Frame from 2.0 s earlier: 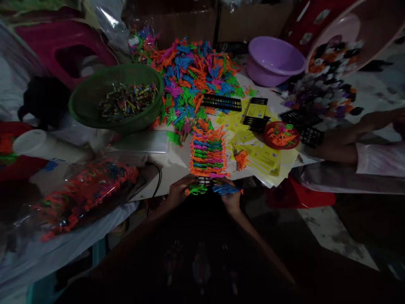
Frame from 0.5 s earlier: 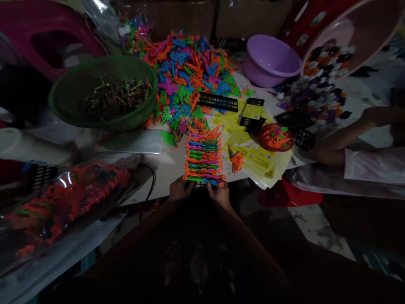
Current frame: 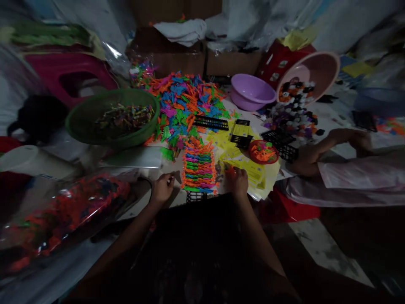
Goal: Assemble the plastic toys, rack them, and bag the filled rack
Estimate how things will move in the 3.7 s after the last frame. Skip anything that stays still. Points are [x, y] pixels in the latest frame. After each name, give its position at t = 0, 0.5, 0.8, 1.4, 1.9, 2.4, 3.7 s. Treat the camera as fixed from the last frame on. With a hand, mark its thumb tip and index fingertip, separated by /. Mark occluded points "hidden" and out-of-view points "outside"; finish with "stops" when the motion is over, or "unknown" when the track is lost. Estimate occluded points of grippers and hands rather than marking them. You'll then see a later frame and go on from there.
orange toy gun: [230, 172] [224, 173] [229, 163] [232, 162] [229, 163] [243, 173] [252, 214]
left hand: [173, 179]/[175, 175] [171, 162]/[170, 157] [172, 152]/[172, 149] [174, 158]/[175, 158] [173, 166]/[174, 165] unknown
right hand: [229, 171]/[231, 167] [233, 164]/[229, 163] [242, 163]/[240, 160] [239, 170]/[239, 167] [235, 176]/[236, 175] [247, 189]/[249, 190] [253, 206]/[248, 211]

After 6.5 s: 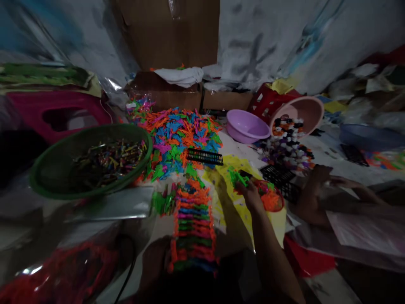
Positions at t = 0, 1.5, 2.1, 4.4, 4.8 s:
green toy gun: [239, 178] [213, 302] [227, 292] [239, 265] [227, 258]
left hand: [172, 248]/[174, 240] [200, 303]/[200, 285] outside/[211, 285] unknown
right hand: [236, 181]/[235, 181] outside/[212, 285] [218, 298]/[215, 295] [220, 263]/[217, 257] [216, 259]/[212, 257]

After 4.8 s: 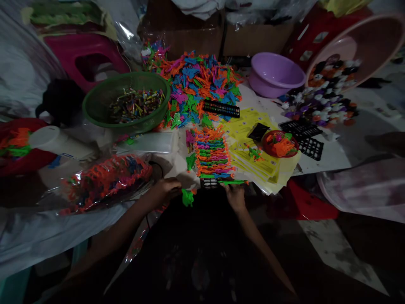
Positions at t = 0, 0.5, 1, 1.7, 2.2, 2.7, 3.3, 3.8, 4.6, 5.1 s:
green toy gun: [233, 182] [229, 180] [225, 184] [218, 180] [218, 178] [221, 184] [214, 178] [219, 187] stops
green toy gun: [187, 197] [202, 180] [204, 178] [202, 174] [202, 173] [202, 182] stops
green toy gun: [190, 160] [190, 160] [190, 160] [190, 160] [190, 160] [190, 159] [179, 148] [179, 140] [265, 166] [261, 170]
left hand: [180, 190]/[182, 190] [200, 182]/[198, 182] [199, 181]/[196, 180] [199, 179]/[197, 180] [200, 180]/[198, 183] [187, 168]/[184, 163] [179, 158]/[178, 159] [178, 152]/[179, 155] [172, 91]/[168, 97] unknown
right hand: [224, 182]/[221, 182] [221, 180]/[221, 183] [217, 183]/[217, 180] [215, 180]/[216, 179] [214, 181]/[215, 180] [215, 184]/[215, 182] [211, 179]/[211, 178] [220, 187]/[219, 182] [275, 164]/[253, 169] [260, 169]/[258, 169]

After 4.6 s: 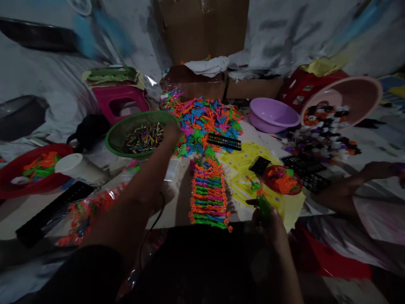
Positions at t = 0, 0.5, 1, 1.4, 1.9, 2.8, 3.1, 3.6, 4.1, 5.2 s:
green toy gun: [264, 208] [260, 212] [268, 216] [243, 220] [245, 212] [244, 213] [191, 186] [174, 243] [183, 252] [192, 214]
green toy gun: hidden hidden hidden hidden hidden hidden hidden [228, 163] [275, 239] [220, 223]
small yellow toy part: hidden hidden hidden [220, 206] [230, 222] [225, 223] hidden hidden hidden hidden
right hand: [274, 207]/[253, 209] [260, 210]/[259, 208] [268, 211]/[273, 209] [245, 214]/[250, 208] [247, 206]/[249, 203] [241, 215]/[248, 211] [248, 171]/[242, 170] [233, 167]/[236, 167] [249, 224]/[248, 223] [218, 221]/[215, 216]

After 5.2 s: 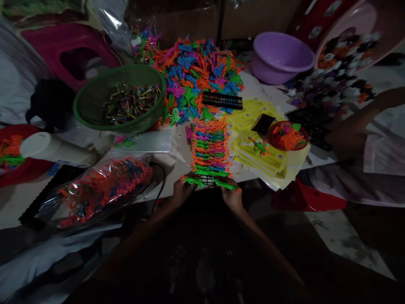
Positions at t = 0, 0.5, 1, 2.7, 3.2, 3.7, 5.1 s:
green toy gun: [195, 181] [202, 182] [203, 174] [204, 178] stops
green toy gun: [225, 185] [223, 185] [222, 177] stops
pink toy gun: [189, 133] [189, 133] [189, 133] [189, 133] [189, 133] hidden [184, 173]
orange toy gun: hidden hidden hidden [222, 126] [227, 128] [228, 150] [241, 196]
left hand: [195, 182]/[197, 179] [198, 181]/[198, 178] [199, 177]/[196, 179] [183, 150]/[185, 148] unknown
right hand: [222, 183]/[218, 179] [223, 184]/[216, 177] [219, 178]/[217, 174] [233, 130]/[232, 132] [234, 128]/[234, 126] [234, 158]/[226, 153] [231, 195]/[226, 189]

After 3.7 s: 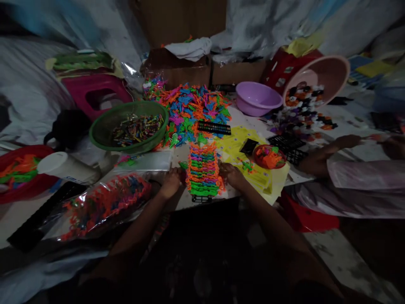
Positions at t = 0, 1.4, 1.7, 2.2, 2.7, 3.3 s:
pink toy gun: hidden [182, 188] [171, 208] [195, 194] stops
orange toy gun: [220, 168] [232, 209] [223, 203] [219, 200] [216, 196] [214, 198]
right hand: [226, 175]/[219, 171] [223, 209]/[219, 203] [218, 204]/[212, 198] [213, 201]/[213, 197] [212, 200]/[212, 195] [210, 199]/[209, 195]

